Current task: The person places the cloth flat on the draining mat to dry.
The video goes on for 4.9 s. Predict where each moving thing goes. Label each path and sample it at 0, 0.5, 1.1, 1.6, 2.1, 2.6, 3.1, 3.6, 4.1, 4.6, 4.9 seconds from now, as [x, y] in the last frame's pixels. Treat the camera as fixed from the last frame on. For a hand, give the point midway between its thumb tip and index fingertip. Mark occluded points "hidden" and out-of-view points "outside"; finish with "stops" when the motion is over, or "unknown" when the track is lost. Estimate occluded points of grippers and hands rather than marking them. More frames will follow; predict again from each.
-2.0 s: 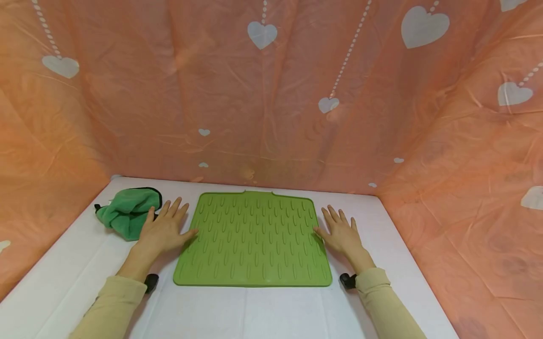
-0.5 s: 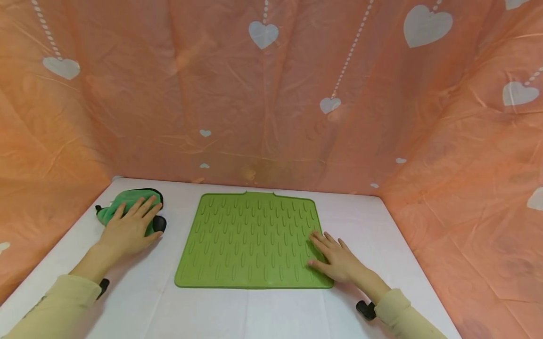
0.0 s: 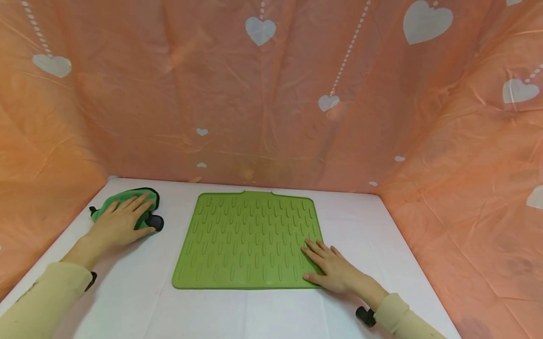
green cloth with black trim: [127, 211] [128, 212] [127, 212] [128, 214] [133, 205] [172, 191] [218, 194] [244, 218] [245, 238] [246, 243] [247, 243]
left hand: [151, 215] [145, 210] [147, 210] [146, 210] [152, 192] [181, 177] [227, 184] [256, 212] [263, 249] [263, 247] [244, 214]

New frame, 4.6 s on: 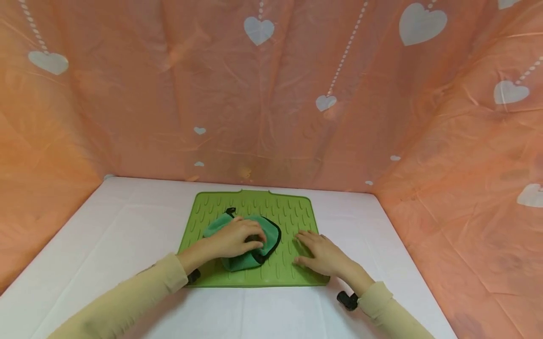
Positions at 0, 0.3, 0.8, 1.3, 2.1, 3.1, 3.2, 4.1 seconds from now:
green cloth with black trim: [244, 241] [245, 242] [242, 242] [243, 243] [244, 230] stops
left hand: [261, 246] [242, 213] [219, 216] [218, 222] [205, 200] [208, 213] [208, 214] [213, 208]
right hand: [292, 246] [280, 226] [274, 228] [274, 234] [288, 217] [279, 236] [278, 236] [282, 216]

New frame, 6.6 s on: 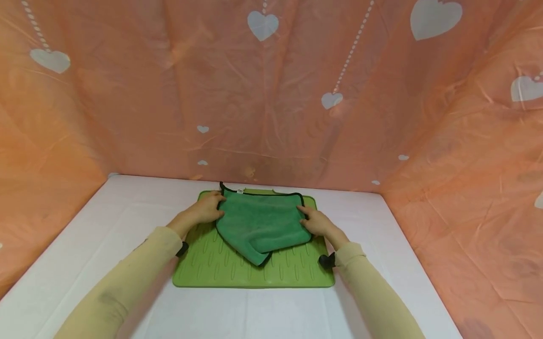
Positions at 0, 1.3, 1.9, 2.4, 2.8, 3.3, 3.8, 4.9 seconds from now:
green cloth with black trim: [261, 225] [261, 226] [260, 224] [263, 217] stops
left hand: [222, 206] [237, 253] [239, 249] [239, 221] [237, 211] [235, 213] [241, 222] [243, 228]
right hand: [295, 213] [282, 249] [279, 245] [280, 224] [278, 213] [275, 211] [278, 220] [274, 221]

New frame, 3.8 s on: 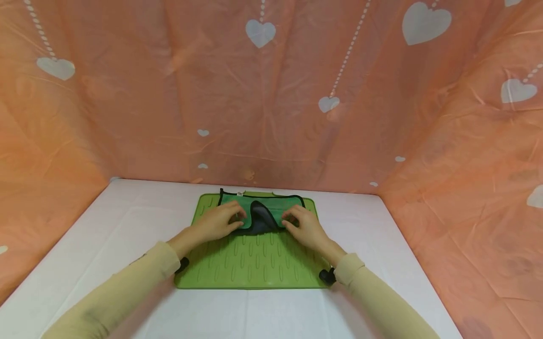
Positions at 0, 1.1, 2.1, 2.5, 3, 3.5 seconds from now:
green cloth with black trim: [262, 216] [261, 215] [261, 217] [261, 222] [261, 231] [261, 237]
left hand: [241, 223] [242, 229] [225, 229] [213, 243] [205, 262] [205, 274]
right hand: [278, 221] [273, 222] [289, 229] [293, 245] [295, 268] [294, 280]

